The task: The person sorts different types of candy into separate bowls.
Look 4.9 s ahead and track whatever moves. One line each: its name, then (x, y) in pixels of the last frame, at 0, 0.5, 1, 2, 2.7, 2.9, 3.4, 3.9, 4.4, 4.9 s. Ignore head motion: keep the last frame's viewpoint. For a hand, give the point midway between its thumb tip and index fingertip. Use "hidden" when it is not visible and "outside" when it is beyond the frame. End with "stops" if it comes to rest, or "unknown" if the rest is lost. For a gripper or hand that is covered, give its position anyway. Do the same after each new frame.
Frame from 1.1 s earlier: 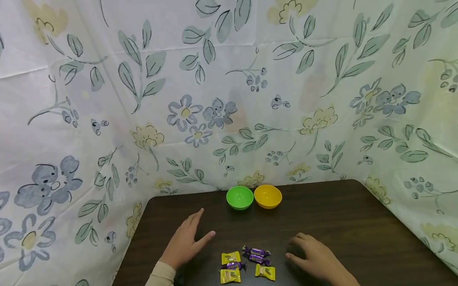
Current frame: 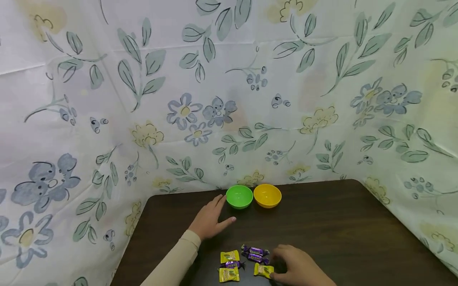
yellow wrapped candy: (264, 271) (264, 271) (263, 270) (263, 269) (265, 271) (265, 271) (268, 267) (275, 242) (269, 221) (260, 203)
left hand: (231, 208) (236, 198) stops
right hand: (272, 274) (268, 275) (266, 274) (262, 277) (263, 277) (263, 277) (266, 273) (275, 248) (270, 227) (260, 207)

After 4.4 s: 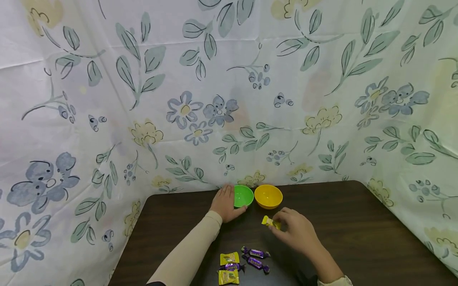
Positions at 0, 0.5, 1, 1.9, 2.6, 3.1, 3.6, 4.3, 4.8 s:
yellow wrapped candy: (270, 222) (261, 204) (250, 195) (242, 202) stops
right hand: (271, 228) (261, 208) (250, 199) (247, 212) (242, 239) (235, 256) (231, 260) stops

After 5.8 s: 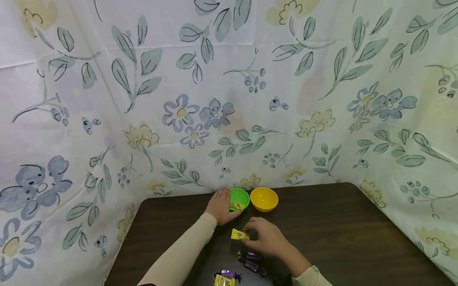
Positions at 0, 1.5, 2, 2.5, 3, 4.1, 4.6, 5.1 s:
yellow wrapped candy: (240, 235) (248, 205) (262, 237) (261, 237) (258, 226) (246, 203) stops
right hand: (242, 240) (249, 201) (249, 217) (262, 240) (259, 230) (243, 205) (240, 230) (235, 260)

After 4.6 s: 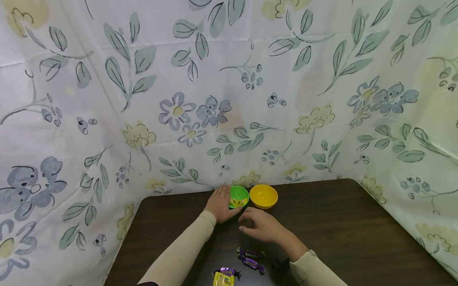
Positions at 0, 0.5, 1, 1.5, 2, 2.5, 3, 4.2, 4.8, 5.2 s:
yellow wrapped candy: (224, 280) (224, 280) (224, 280) (224, 279) (224, 277) (225, 278) (228, 270) (251, 231) (251, 218) (249, 206)
right hand: (239, 228) (233, 258) (229, 278) (224, 281) (224, 283) (224, 282) (230, 275) (253, 236) (254, 224) (251, 213)

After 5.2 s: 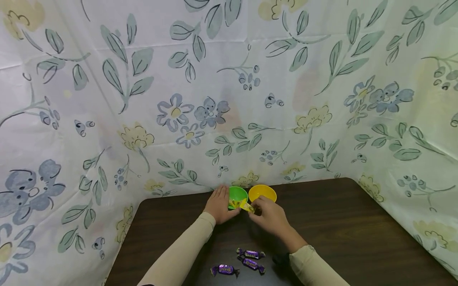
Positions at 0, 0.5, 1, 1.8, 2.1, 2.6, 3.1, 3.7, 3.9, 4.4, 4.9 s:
yellow wrapped candy: (248, 207) (243, 197) (236, 203) hidden hidden hidden hidden hidden hidden hidden hidden
right hand: (250, 213) (244, 203) (242, 202) (259, 207) (264, 202) (269, 199) (267, 198) stops

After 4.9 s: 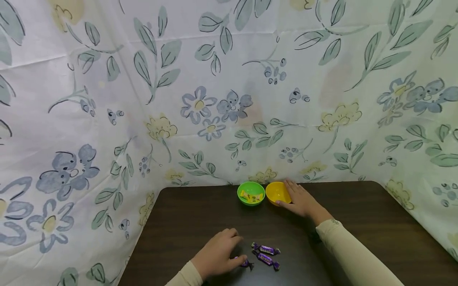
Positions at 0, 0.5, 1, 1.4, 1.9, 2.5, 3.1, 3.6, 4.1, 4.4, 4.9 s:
purple wrapped candy: (245, 263) (242, 261) (242, 262) (243, 261) (246, 259) (249, 247) (254, 225) (258, 208) (268, 195) (271, 193) (280, 197)
left hand: (245, 252) (244, 259) (240, 259) (240, 266) (243, 266) (247, 252) (253, 231) (261, 214) (267, 200) (272, 189) (272, 204)

